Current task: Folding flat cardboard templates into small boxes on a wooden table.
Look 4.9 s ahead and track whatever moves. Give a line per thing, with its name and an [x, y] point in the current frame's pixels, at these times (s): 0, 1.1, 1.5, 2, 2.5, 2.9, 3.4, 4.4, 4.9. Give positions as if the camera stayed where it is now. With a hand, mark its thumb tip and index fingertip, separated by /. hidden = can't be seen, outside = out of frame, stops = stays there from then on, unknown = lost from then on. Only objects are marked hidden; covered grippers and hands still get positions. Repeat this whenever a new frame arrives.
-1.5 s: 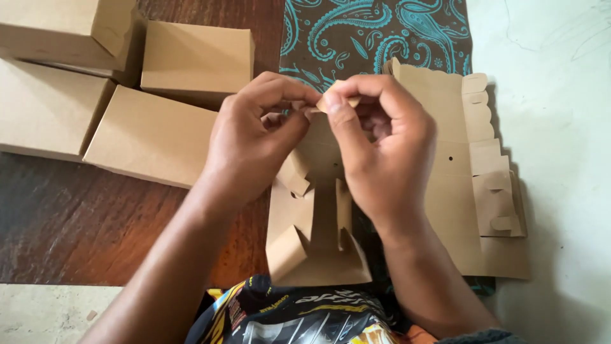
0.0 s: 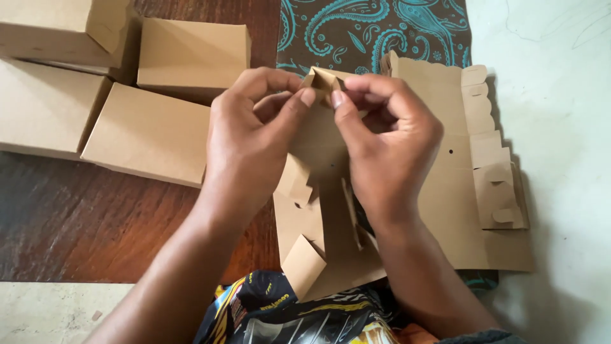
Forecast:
left hand: [311, 90]/[309, 98] [321, 88]/[315, 93] [319, 91]/[312, 93] [327, 86]/[316, 93] [328, 87]/[328, 96] [329, 92]/[327, 102] [316, 88]/[319, 91] [318, 91]/[311, 91] [300, 95]/[294, 89]
right hand: [339, 91]/[350, 87] [330, 99]/[336, 89] [332, 101]/[342, 92] [339, 95]/[348, 89] [336, 92]/[346, 87] [345, 100]/[343, 91] [339, 100]/[346, 90] [336, 98]/[344, 81] [316, 118]/[322, 84]

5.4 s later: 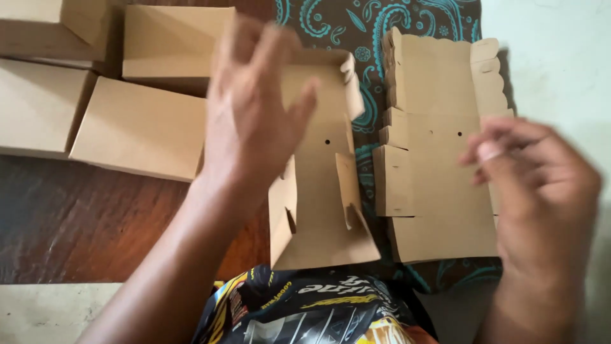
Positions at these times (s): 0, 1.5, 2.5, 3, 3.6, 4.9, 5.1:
brown cardboard folding box: [320, 158] [323, 140] [318, 153] [317, 156] [320, 155] [339, 157] [355, 144]
left hand: [308, 90]/[297, 64] [349, 155]/[356, 151] [369, 192]/[367, 186] [374, 183]/[369, 174] [377, 194]/[376, 166] [317, 198]/[312, 199] [299, 185]/[290, 194]
right hand: [477, 147]/[478, 127] [385, 175]/[385, 154] [380, 169]/[382, 156] [381, 168]/[381, 156] [384, 166]/[389, 154] [395, 155]/[408, 146] [415, 151]/[431, 144]

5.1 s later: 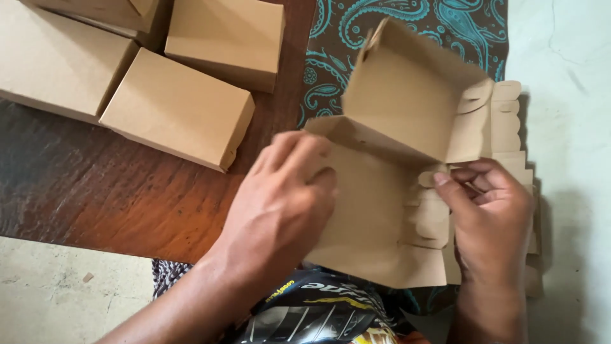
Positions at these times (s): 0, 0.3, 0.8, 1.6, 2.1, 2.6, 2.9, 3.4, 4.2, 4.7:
brown cardboard folding box: [393, 158] [408, 154] [371, 155] [359, 144] [369, 142] [367, 143] [374, 148] [375, 148] [362, 147] [339, 151]
left hand: [329, 187]/[318, 194] [306, 172]/[311, 148] [275, 160]/[324, 154] [285, 146]/[283, 123] [304, 141]/[303, 156] [311, 146]/[309, 159] [309, 153]/[309, 156] [311, 147]/[312, 152] [311, 159]/[300, 156] [308, 167]/[293, 127]
right hand: [436, 174]/[452, 170] [463, 176]/[478, 176] [485, 184]/[504, 182] [337, 158]/[364, 143] [338, 152]/[361, 148] [321, 157]/[332, 155] [317, 164]/[327, 160] [326, 160]/[328, 153] [306, 158]/[309, 153] [384, 197]/[387, 170]

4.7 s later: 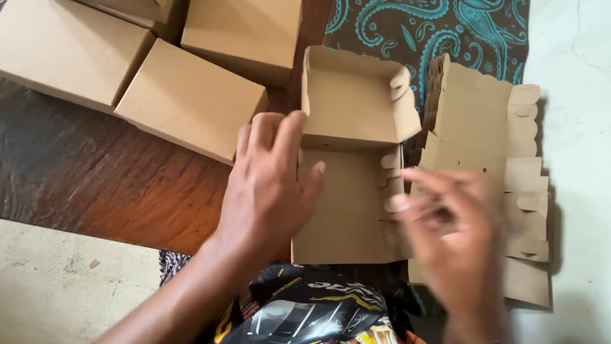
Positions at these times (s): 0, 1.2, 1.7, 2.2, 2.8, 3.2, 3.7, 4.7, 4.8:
brown cardboard folding box: [351, 153] [345, 140] [351, 139] stops
left hand: [319, 168]/[307, 126] [387, 264]/[374, 251] [391, 223]/[386, 212] [385, 223]/[386, 221] [386, 226]/[384, 226] [381, 225]/[389, 219] [379, 223]/[403, 207] [381, 220]/[398, 211] [384, 219]/[397, 213]
right hand: [395, 202]/[400, 174] [410, 196]/[398, 187] [398, 206]/[395, 198] [401, 207]/[404, 195] [399, 201]/[406, 194] [399, 203]/[407, 194] [396, 204]/[408, 192] [406, 199]/[421, 177] [403, 200]/[419, 185]

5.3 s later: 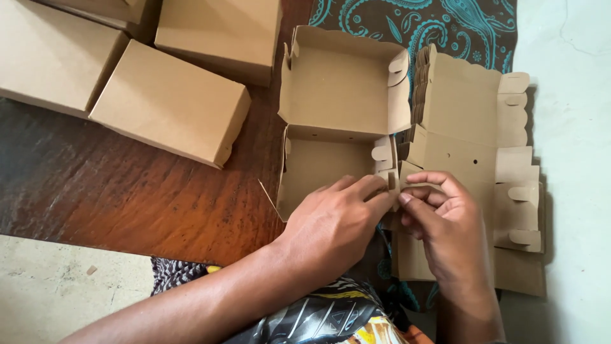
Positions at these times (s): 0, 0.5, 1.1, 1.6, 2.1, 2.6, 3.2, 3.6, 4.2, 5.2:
brown cardboard folding box: [339, 134] [338, 133] [334, 134] [332, 133] [333, 132] [346, 126] stops
left hand: [369, 213]/[386, 206] [375, 217]/[382, 216] [279, 194]/[270, 166] [269, 193]/[272, 197] [262, 180]/[272, 189] [274, 170]/[279, 179] [279, 168]/[285, 181] [284, 172]/[287, 184] [287, 179]/[288, 194] [282, 174]/[287, 190]
right hand: [401, 196]/[406, 182] [392, 196]/[400, 191] [296, 229]/[314, 205] [278, 222]/[297, 233] [319, 215]/[337, 232] [300, 194]/[287, 177] [290, 181]/[288, 175] [295, 186]/[293, 170] [295, 192]/[295, 177] [287, 192]/[285, 172]

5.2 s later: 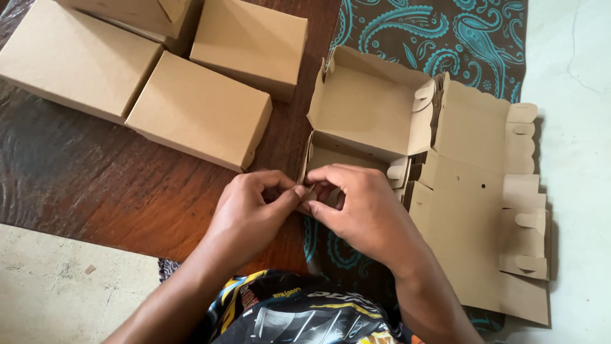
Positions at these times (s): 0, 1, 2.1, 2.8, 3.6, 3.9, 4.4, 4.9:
brown cardboard folding box: [363, 143] [361, 142] [382, 164] [357, 205] [350, 200] [346, 200] stops
left hand: [300, 188]/[303, 203] [299, 191]/[290, 186] [314, 148]/[325, 111] [272, 201]/[312, 148] [277, 215]/[311, 186] [280, 218]/[307, 190] [281, 219]/[307, 194] [288, 231]/[307, 193]
right hand: [304, 205]/[303, 186] [384, 159]/[376, 152] [424, 190]/[459, 136] [399, 258]/[417, 207] [379, 256]/[384, 237] [378, 258]/[383, 237] [373, 260]/[377, 240] [374, 263]/[377, 240]

